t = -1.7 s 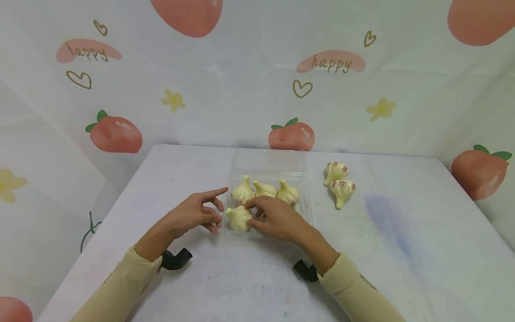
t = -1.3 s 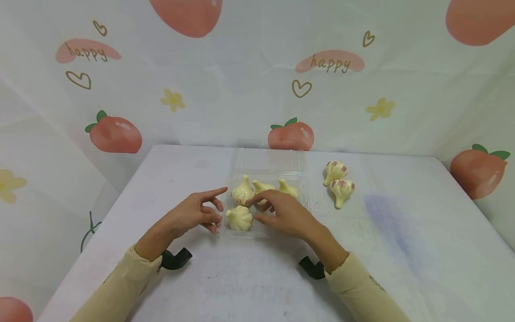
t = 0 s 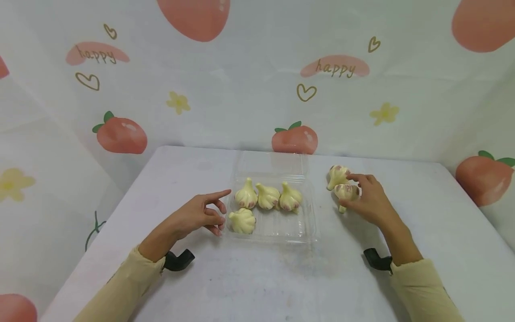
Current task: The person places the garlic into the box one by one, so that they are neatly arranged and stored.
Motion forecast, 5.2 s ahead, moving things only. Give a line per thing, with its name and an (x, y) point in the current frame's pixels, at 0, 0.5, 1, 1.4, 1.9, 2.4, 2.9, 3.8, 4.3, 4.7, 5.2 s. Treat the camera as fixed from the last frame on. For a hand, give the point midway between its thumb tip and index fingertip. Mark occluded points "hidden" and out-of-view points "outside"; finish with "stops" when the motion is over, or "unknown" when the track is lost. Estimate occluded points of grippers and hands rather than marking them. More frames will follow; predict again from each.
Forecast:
garlic bulb: (346, 194) (351, 193) (352, 193) (348, 194) (349, 191) (341, 198) (336, 200) (336, 196) stops
right hand: (343, 191) (354, 191) (360, 207) (360, 205) (362, 188) (345, 192) (334, 199) (341, 199) (341, 197) (339, 200) (338, 201)

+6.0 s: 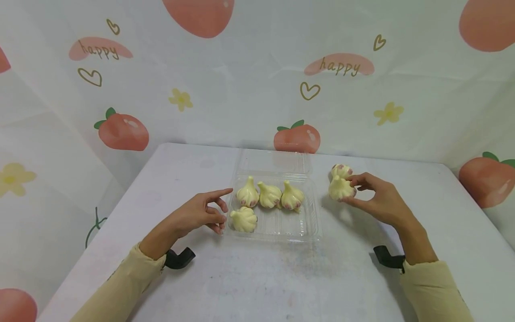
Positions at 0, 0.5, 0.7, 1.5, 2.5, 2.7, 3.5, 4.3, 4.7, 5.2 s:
garlic bulb: (340, 189) (342, 183) (343, 183) (344, 181) (341, 183) (340, 183) (331, 185) (318, 188) (309, 191) (299, 195)
right hand: (346, 195) (349, 192) (349, 191) (352, 189) (346, 190) (346, 191) (337, 191) (323, 195) (313, 197) (303, 201)

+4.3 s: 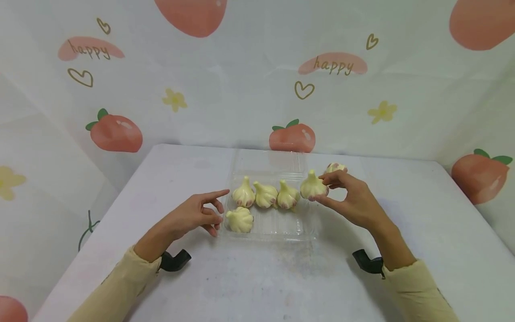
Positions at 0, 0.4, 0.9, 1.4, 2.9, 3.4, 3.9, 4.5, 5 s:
garlic bulb: (314, 187) (304, 190) (295, 194) (279, 200) (266, 215) (266, 219) stops
right hand: (319, 194) (309, 196) (299, 200) (283, 208) (267, 222) (267, 225) (270, 223) (275, 222) (276, 218)

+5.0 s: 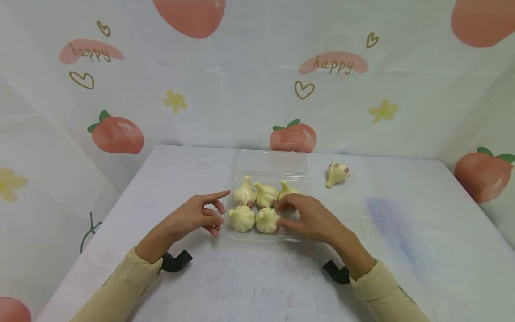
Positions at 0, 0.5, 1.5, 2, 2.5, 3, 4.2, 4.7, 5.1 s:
garlic bulb: (337, 174) (337, 174) (336, 171) (337, 171) (340, 173) (341, 181) (352, 193) (343, 198) (341, 198)
right hand: (277, 219) (323, 181) (343, 181) (344, 183) (350, 183) (352, 188) (356, 181) (343, 187) (339, 192)

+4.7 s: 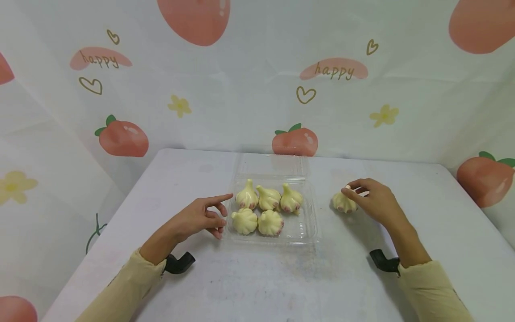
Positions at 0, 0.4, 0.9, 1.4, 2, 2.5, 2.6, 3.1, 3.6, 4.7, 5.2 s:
garlic bulb: (344, 201) (343, 201) (343, 204) (344, 205) (341, 202) (340, 201) (340, 201) (340, 200) (344, 195) (349, 187) (352, 183)
right hand: (345, 191) (341, 195) (341, 203) (345, 206) (347, 206) (344, 205) (343, 205) (344, 204) (349, 200) (355, 194) (357, 190)

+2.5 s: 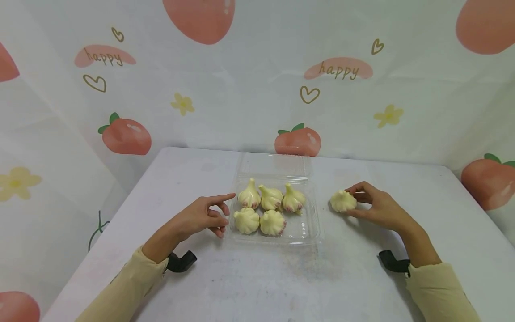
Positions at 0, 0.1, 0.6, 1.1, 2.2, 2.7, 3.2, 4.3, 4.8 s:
garlic bulb: (343, 201) (343, 201) (343, 200) (347, 196) (353, 187) (355, 184) (355, 183) (350, 185) (343, 187)
right hand: (347, 205) (346, 205) (346, 205) (351, 201) (358, 195) (361, 190) (361, 189) (356, 191) (348, 192)

